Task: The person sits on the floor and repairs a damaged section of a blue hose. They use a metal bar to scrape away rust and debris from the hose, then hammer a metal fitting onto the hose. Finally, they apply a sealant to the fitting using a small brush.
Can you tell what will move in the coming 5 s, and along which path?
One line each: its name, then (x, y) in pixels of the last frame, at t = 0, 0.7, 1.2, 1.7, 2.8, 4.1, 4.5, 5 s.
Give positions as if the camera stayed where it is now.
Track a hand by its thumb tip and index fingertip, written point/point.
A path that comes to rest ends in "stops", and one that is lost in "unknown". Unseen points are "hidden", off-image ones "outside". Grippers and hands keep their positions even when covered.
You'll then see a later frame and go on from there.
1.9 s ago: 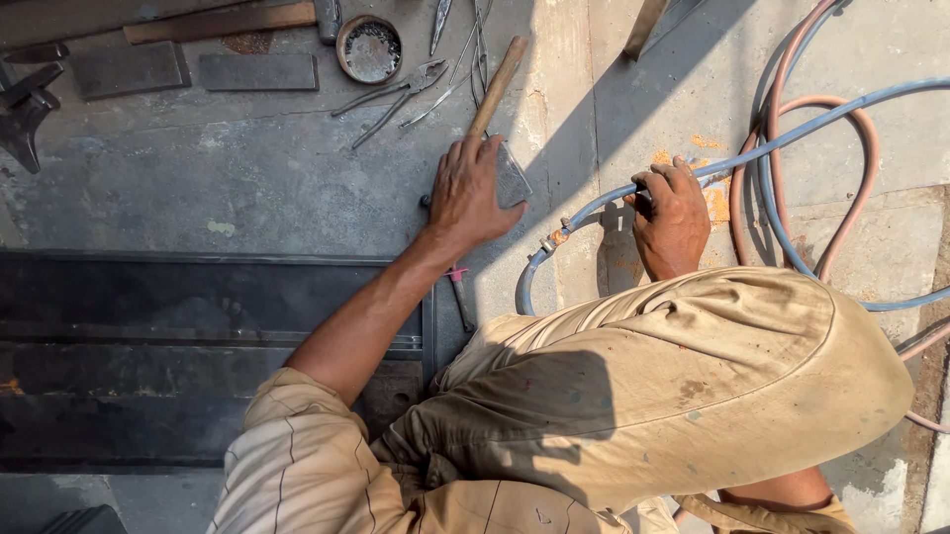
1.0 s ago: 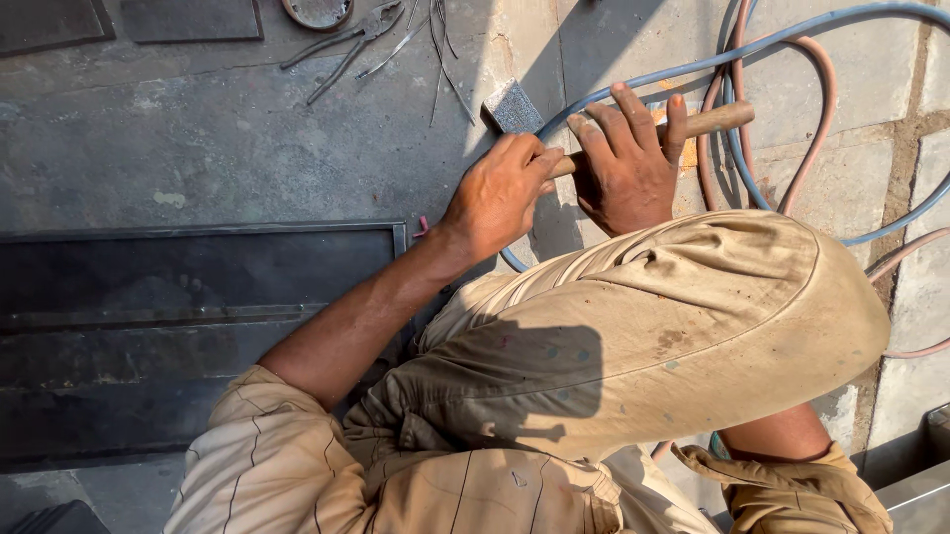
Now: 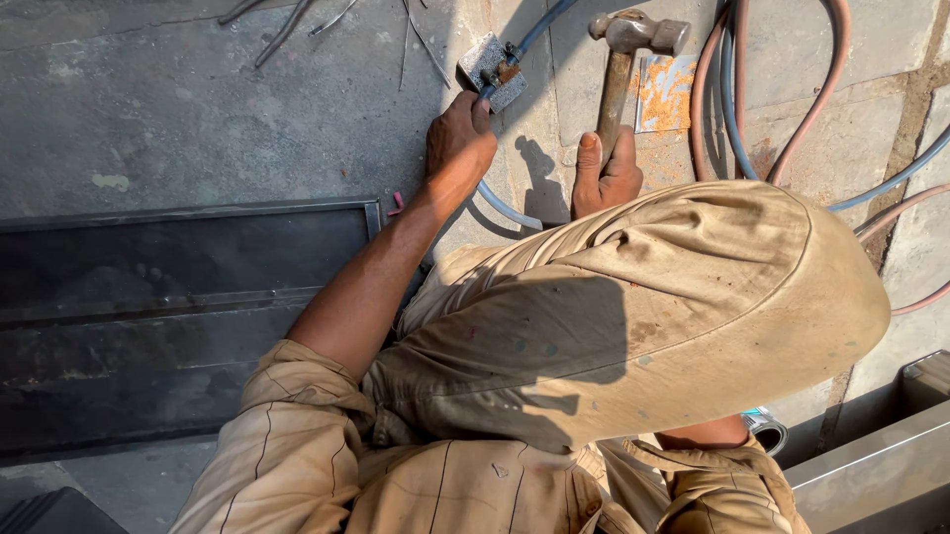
ball-peen hammer with wooden handle: (616, 86) (619, 65) (551, 95) (631, 76) (552, 103) (546, 119) (590, 106) (565, 106)
blue hose with clamped metal joint: (503, 73) (502, 66) (498, 73) (500, 70) (500, 74) (502, 84) (510, 89) (504, 99)
left hand: (484, 105)/(484, 111) (483, 106)/(480, 95) (481, 103)/(478, 90) (481, 107)/(475, 90) (484, 109)/(475, 87) (485, 122)/(477, 101) (487, 115)/(501, 133) (481, 118)/(495, 141)
right hand: (584, 140)/(588, 156) (582, 114)/(593, 129) (560, 133)/(580, 143) (588, 128)/(607, 137) (556, 149)/(581, 156) (553, 160)/(579, 164) (576, 155)/(583, 153) (555, 145)/(572, 159)

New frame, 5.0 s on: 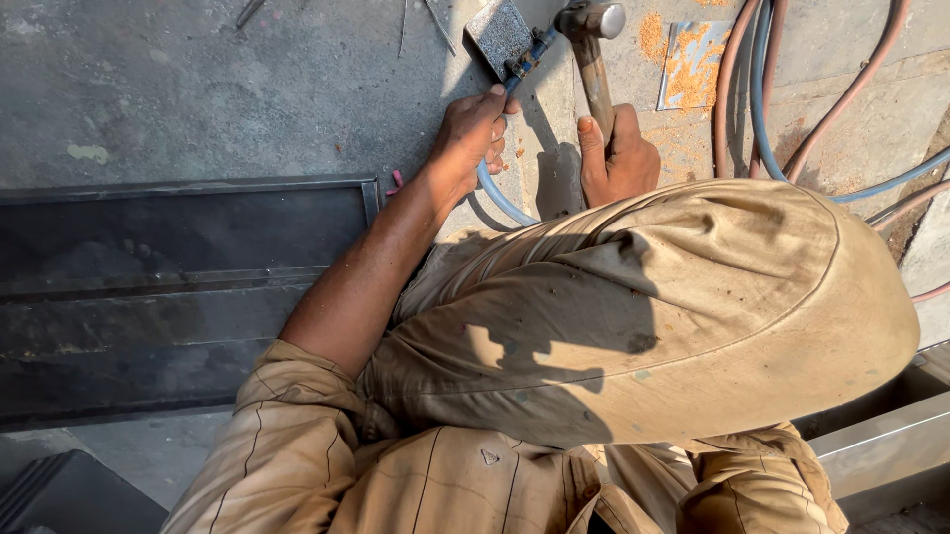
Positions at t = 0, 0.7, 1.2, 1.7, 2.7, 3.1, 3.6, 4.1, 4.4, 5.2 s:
ball-peen hammer with wooden handle: (594, 77) (603, 86) (671, 74) (626, 60) (604, 75) (588, 73) (610, 72) (586, 60) (622, 64) (602, 90)
blue hose with clamped metal joint: (525, 64) (536, 65) (559, 1) (546, 12) (542, 41) (540, 50) (545, 41) (536, 41) (540, 34) (542, 28)
left hand: (499, 85)/(513, 112) (504, 91)/(518, 114) (517, 54)/(521, 61) (522, 29)/(519, 57) (526, 49)/(529, 84) (526, 48)/(532, 84) (525, 47)/(532, 83) (523, 52)/(521, 68) (514, 50)/(520, 79) (518, 40)/(527, 69)
right hand: (580, 121)/(597, 137) (584, 118)/(601, 135) (698, 127)/(699, 148) (622, 88)/(631, 110) (596, 78)/(617, 100) (594, 93)/(615, 116) (593, 85)/(610, 109) (587, 87)/(609, 115) (616, 96)/(631, 128) (599, 114)/(623, 136)

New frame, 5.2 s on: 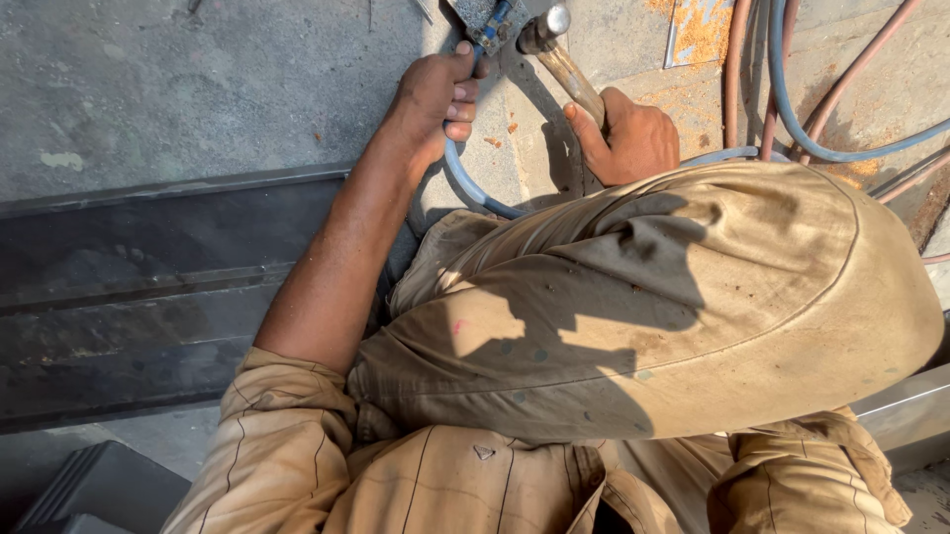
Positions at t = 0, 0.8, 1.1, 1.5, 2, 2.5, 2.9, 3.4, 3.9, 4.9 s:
ball-peen hammer with wooden handle: (572, 80) (688, 159) (746, 198) (844, 264) stops
blue hose with clamped metal joint: (490, 30) outside outside outside outside outside outside outside outside outside
slim gray screwdriver: hidden (606, 310) (606, 310) (606, 310) (606, 310) (606, 310) (625, 291) (632, 288) (732, 344) (797, 492)
left hand: (466, 46)/(480, 75) outside outside outside outside outside outside outside outside outside
right hand: (564, 112)/(597, 130) outside outside outside outside outside (597, 328)/(617, 311) (588, 311)/(617, 295) (753, 391)/(747, 377) outside/(797, 517)

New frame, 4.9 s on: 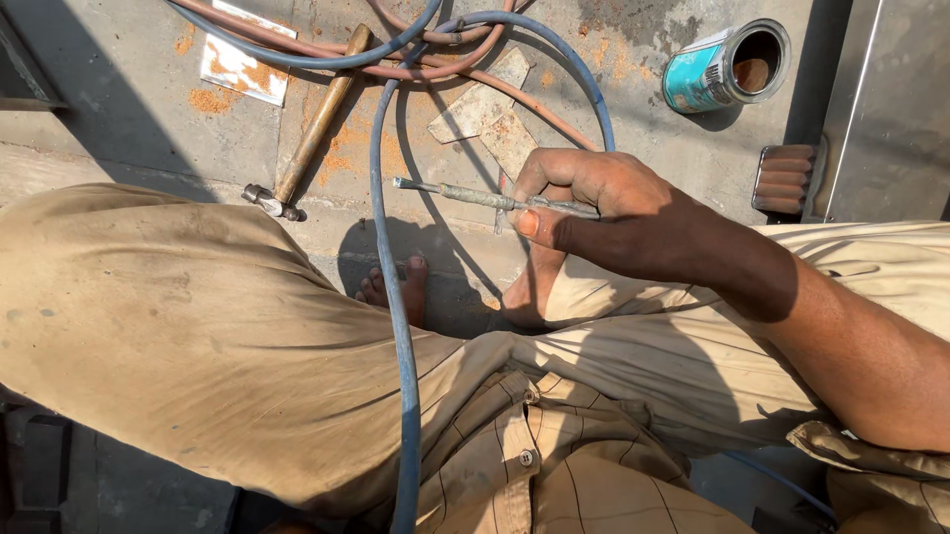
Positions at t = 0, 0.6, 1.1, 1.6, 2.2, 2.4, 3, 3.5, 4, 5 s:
blue hose with clamped metal joint: (407, 371) (500, 342) outside outside outside outside outside outside outside outside
slim gray screwdriver: (497, 200) (713, 40) outside outside outside outside outside outside stops
open teal tin can: (724, 68) (697, 37) outside outside outside outside outside outside stops
left hand: outside/(153, 179) (519, 326)/(500, 268) outside outside outside outside outside outside outside outside
right hand: (532, 226)/(521, 213) (664, 60)/(723, 39) outside outside outside outside outside outside outside outside

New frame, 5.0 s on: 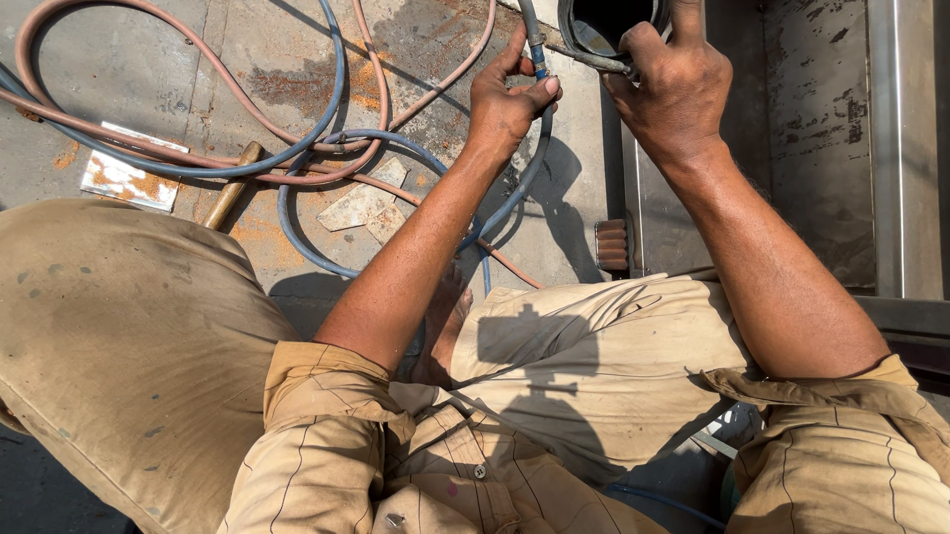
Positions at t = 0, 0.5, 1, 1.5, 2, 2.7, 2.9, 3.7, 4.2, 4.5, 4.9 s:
blue hose with clamped metal joint: (539, 62) (534, 63) (530, 69) (434, 104) (361, 274) (182, 373) (219, 397) (259, 382) (270, 384) (281, 378) (287, 376)
slim gray screwdriver: (591, 59) (602, 54) (602, 125) (581, 197) (571, 169) (403, 305) (369, 348) (325, 360) (345, 371) (348, 362) (362, 362)
open teal tin can: (613, 21) (619, 24) (572, 152) (568, 205) (573, 249) stops
left hand: (553, 87)/(523, 28) (548, 86)/(520, 25) (548, 98)/(505, 10) (444, 187)/(454, 10) (375, 355)/(381, 177) (101, 299)/(193, 318) (157, 315)/(233, 352) (213, 312)/(282, 342) (227, 316)/(282, 349) (246, 312)/(291, 345) (251, 309)/(297, 342)
right hand: (612, 63)/(630, 44) (606, 75)/(635, 56) (567, 159)/(599, 140) (585, 236)/(585, 201) (566, 208)/(565, 180) (429, 323)/(411, 286) (402, 362)/(375, 328) (382, 380)/(326, 358) (374, 370)/(380, 387) (378, 386)/(368, 346) (385, 376)/(367, 373)

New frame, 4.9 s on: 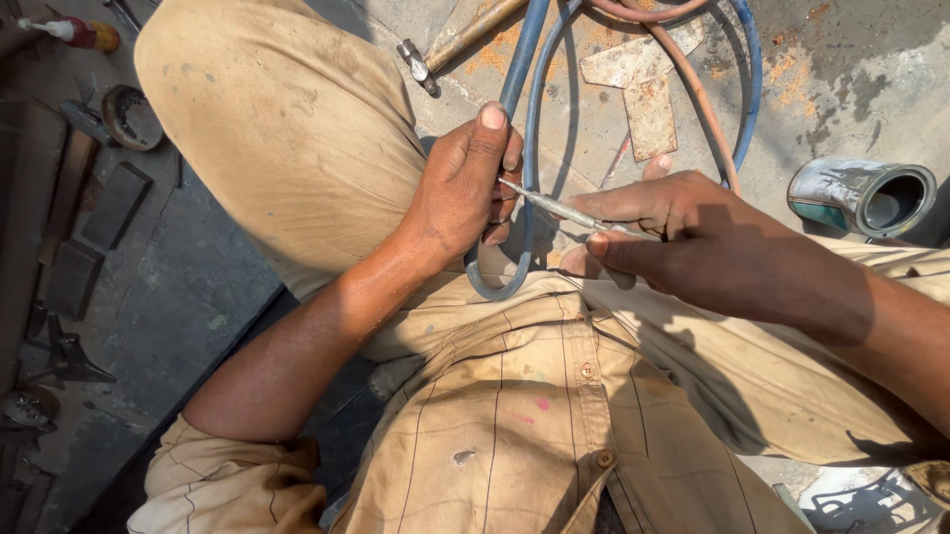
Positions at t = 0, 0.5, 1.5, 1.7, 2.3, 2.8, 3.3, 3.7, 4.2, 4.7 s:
blue hose with clamped metal joint: (491, 200) (515, 214) (593, 212) (583, 183) (577, 156) (582, 218) (590, 206) (595, 188) (589, 202) (597, 202)
slim gray screwdriver: (582, 220) (628, 143) (667, 259) (674, 222) (532, 78) stops
left hand: (489, 111)/(510, 170) (502, 115)/(552, 187) (553, 237)/(543, 260) (571, 195)/(552, 212) (551, 177)/(528, 218) (558, 242)/(550, 246) (563, 236)/(592, 106) (552, 230)/(551, 202) (548, 234)/(540, 213) (535, 228)/(562, 185)
right hand: (594, 246)/(568, 234) (641, 138)/(611, 109) (687, 227)/(637, 192) (661, 204)/(640, 170) (642, 180)/(658, 116) (646, 224)/(636, 204) (640, 192)/(647, 202) (623, 165)/(646, 195) (644, 204)/(642, 190) (637, 204)/(650, 202)

